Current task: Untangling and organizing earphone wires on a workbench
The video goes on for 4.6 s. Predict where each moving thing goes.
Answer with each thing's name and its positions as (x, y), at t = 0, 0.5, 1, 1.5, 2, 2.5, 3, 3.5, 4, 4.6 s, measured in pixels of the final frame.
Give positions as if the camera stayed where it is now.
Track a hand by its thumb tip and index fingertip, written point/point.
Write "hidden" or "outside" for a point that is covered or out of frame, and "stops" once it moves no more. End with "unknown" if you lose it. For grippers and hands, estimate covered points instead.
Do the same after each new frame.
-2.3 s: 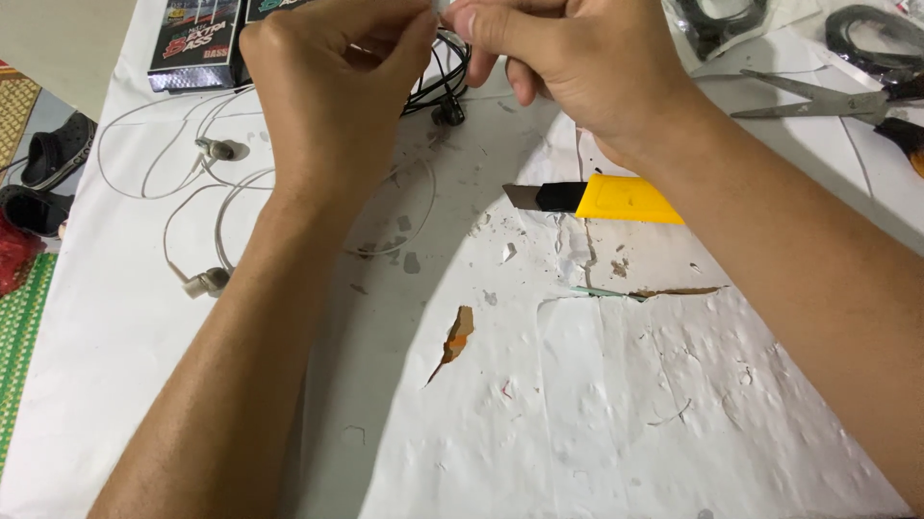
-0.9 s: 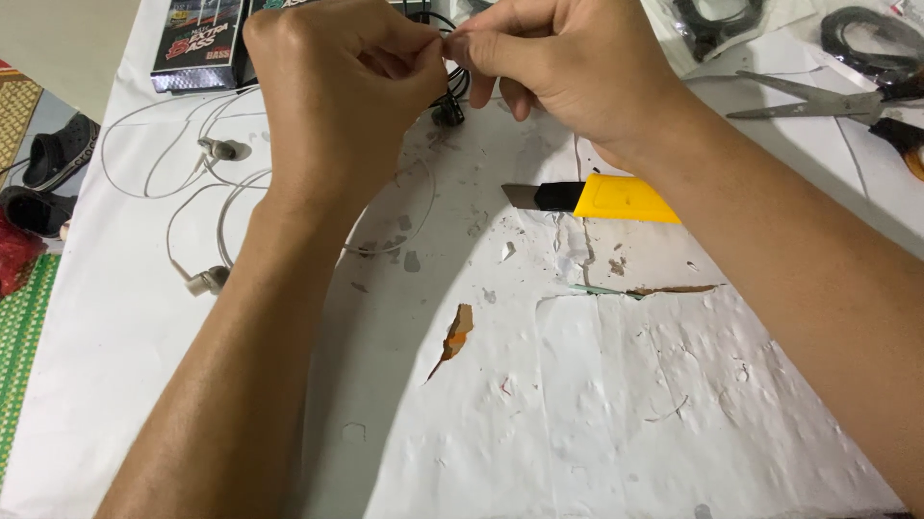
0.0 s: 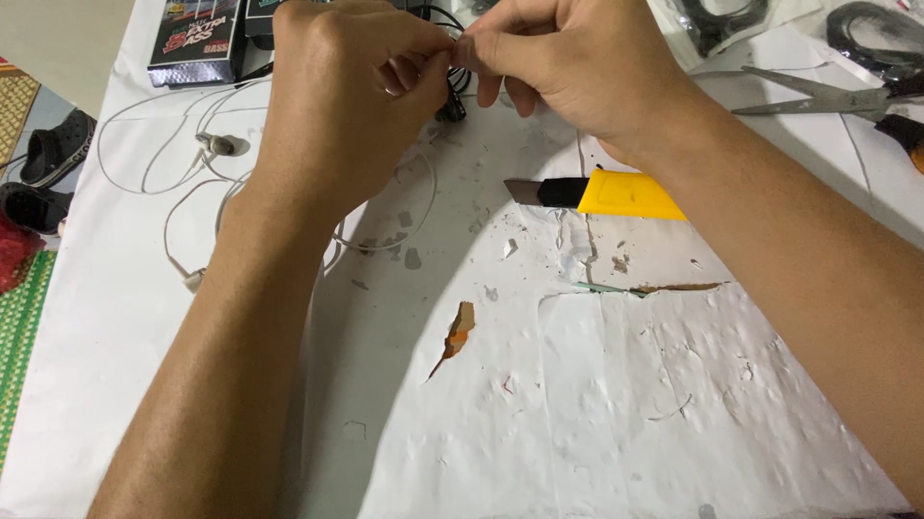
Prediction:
black earphone wire: (450, 65) (449, 65) (439, 59) (440, 58) (444, 52) (442, 48) (432, 44) stops
left hand: (425, 58)/(447, 82) (424, 59)/(448, 95) (404, 41)/(376, 91) (441, 22)/(418, 33) (435, 34)/(435, 69) (438, 24)/(462, 42) (399, 22)/(367, 78) (391, 29)/(365, 82) (435, 1)/(439, 7) outside/(431, 47)
right hand: (474, 49)/(461, 63) (465, 48)/(445, 55) (456, 54)/(435, 61) (454, 44)/(449, 52) (462, 40)/(456, 51) (459, 23)/(460, 35) (448, 41)/(422, 15) (449, 47)/(422, 23) (459, 26)/(439, 27) (462, 13)/(461, 25)

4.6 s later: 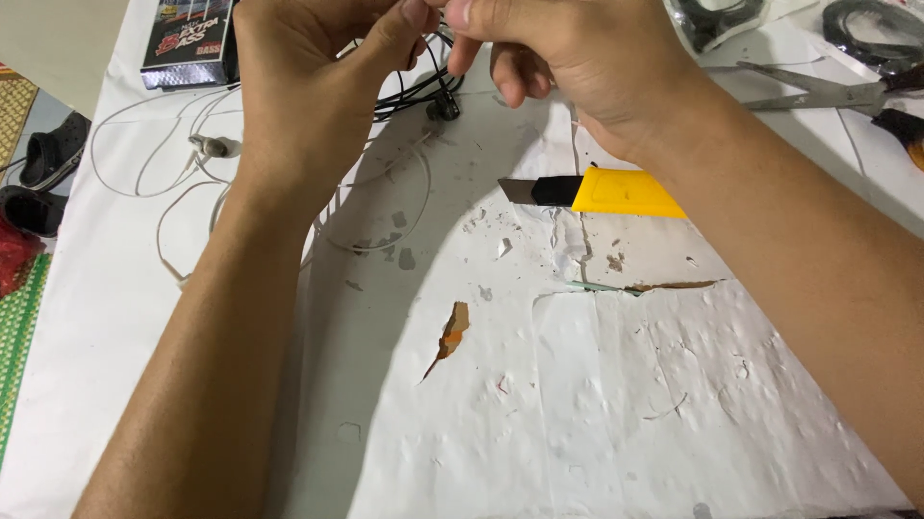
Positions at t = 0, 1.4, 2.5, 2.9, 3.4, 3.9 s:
left hand: outside/(423, 46) outside/(436, 36) (413, 1)/(356, 62) (401, 5)/(362, 72) (423, 11)/(428, 65) (445, 6)/(447, 50)
right hand: (454, 12)/(453, 24) (449, 15)/(451, 36) (449, 21)/(453, 46) (443, 31)/(433, 37) (459, 14)/(457, 20) (465, 19)/(459, 32)

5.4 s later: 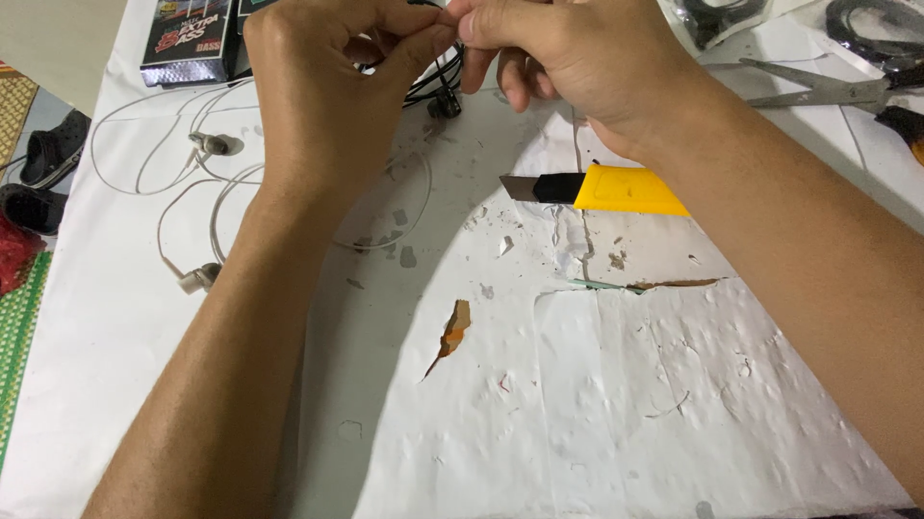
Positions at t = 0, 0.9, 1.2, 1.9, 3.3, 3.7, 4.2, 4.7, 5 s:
left hand: (447, 19)/(450, 26) (453, 31)/(441, 45) (446, 26)/(445, 32) (459, 25)/(442, 51) (435, 17)/(435, 45) (442, 18)/(445, 30) (425, 28)/(439, 42) (416, 39)/(426, 61) (418, 36)/(410, 77)
right hand: (462, 29)/(446, 28) (464, 30)/(445, 36) (464, 34)/(441, 35) (466, 42)/(439, 51) (461, 40)/(452, 56) (463, 30)/(444, 33) (461, 45)/(436, 48) (462, 47)/(434, 55) (462, 47)/(438, 56)

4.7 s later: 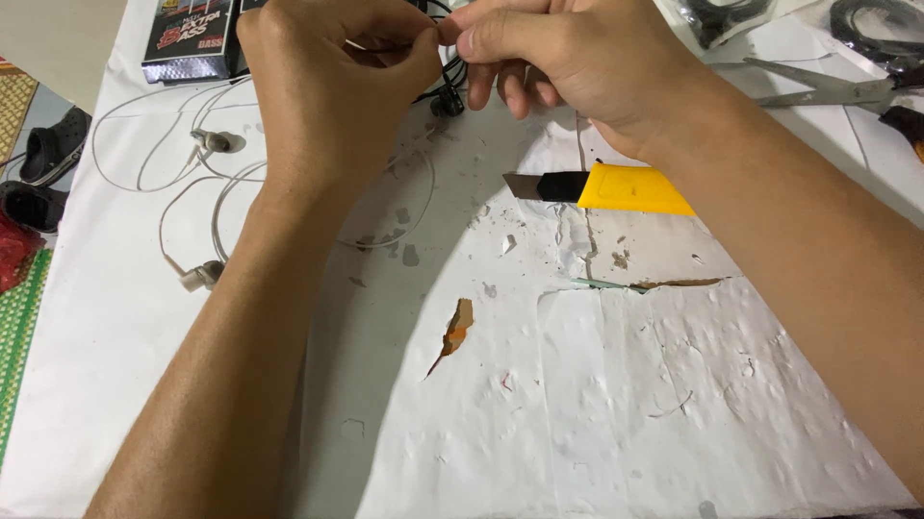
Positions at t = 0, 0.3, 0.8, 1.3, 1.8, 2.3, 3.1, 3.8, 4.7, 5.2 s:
black earphone wire: (439, 52) (437, 51) (433, 43) (441, 42) (439, 40) (440, 42) (439, 42) (433, 24) (444, 36) (466, 39)
left hand: (419, 36)/(430, 58) (421, 33)/(414, 75) (411, 17)/(420, 35) (440, 19)/(450, 38) (417, 25)/(439, 63) (411, 37)/(434, 64) (431, 42)/(433, 51) (434, 18)/(435, 37) (435, 15)/(433, 54) (453, 24)/(451, 54)
right hand: (466, 45)/(437, 52) (466, 45)/(442, 54) (465, 42)/(446, 47) (466, 40)/(444, 32) (469, 36)/(449, 36) (467, 35)/(451, 37) (475, 44)/(462, 42) (604, 27)/(645, 33) (591, 105)/(610, 106) (601, 52)/(604, 58)

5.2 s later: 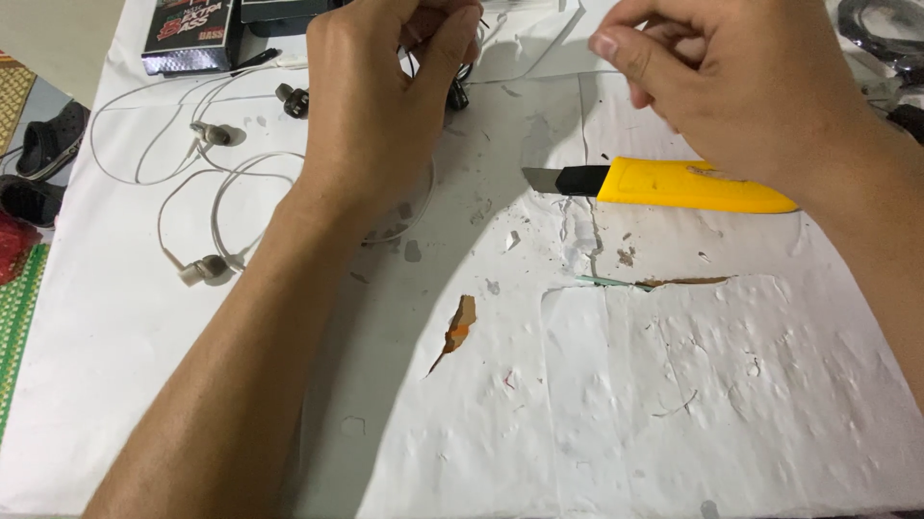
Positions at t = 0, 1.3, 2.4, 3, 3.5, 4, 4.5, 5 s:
black earphone wire: (475, 26) (468, 24) (529, 27) (539, 32) (541, 35) (536, 38) (540, 30) (537, 38)
pink pointed plastic tool: hidden (664, 29) (591, 72) (594, 77) (588, 65) (574, 51) stops
left hand: (463, 11)/(460, 42) (456, 8)/(458, 33) (513, 11)/(527, 55) (534, 22)/(550, 55) (534, 26)/(531, 85) (526, 41)/(528, 94) (523, 52)/(531, 92) (520, 45)/(526, 93)
right hand: (610, 42)/(613, 48) (618, 25)/(703, 62) (558, 34)/(536, 52) (559, 35)/(537, 38) (558, 31)/(543, 49) (554, 44)/(557, 23) (564, 32)/(578, 29) (559, 42)/(550, 26)

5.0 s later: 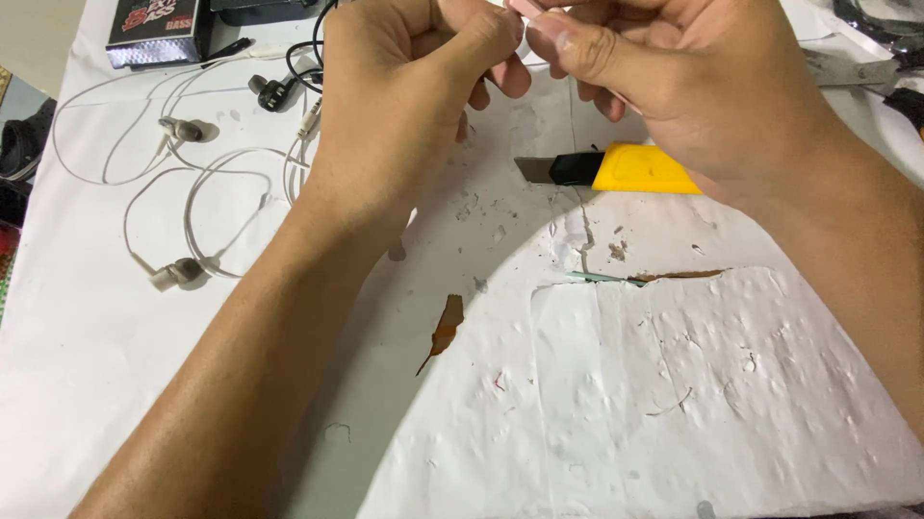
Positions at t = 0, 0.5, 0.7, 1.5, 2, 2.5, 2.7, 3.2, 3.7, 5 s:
black earphone wire: (520, 24) (491, 49) (493, 48) (486, 68) (497, 70) (504, 62) (488, 19) (520, 26) (505, 46) (531, 58)
pink pointed plastic tool: (560, 36) (553, 37) (553, 38) (550, 40) (553, 43) (557, 33) (559, 29) (564, 17) (549, 37) (552, 42)
left hand: (502, 32)/(509, 84) (482, 42)/(493, 90) (492, 41)/(499, 86) (490, 36)/(496, 81) (514, 24)/(514, 71) (518, 24)/(516, 52) outside/(489, 40) outside/(524, 29) (513, 18)/(512, 59) (532, 73)/(523, 144)
right hand: (544, 30)/(535, 12) (542, 42)/(523, 0) (544, 44)/outside (545, 47)/outside (537, 42)/(518, 1) (600, 7)/outside (574, 1)/(590, 15) (547, 12)/outside (536, 27)/outside (533, 30)/(516, 23)

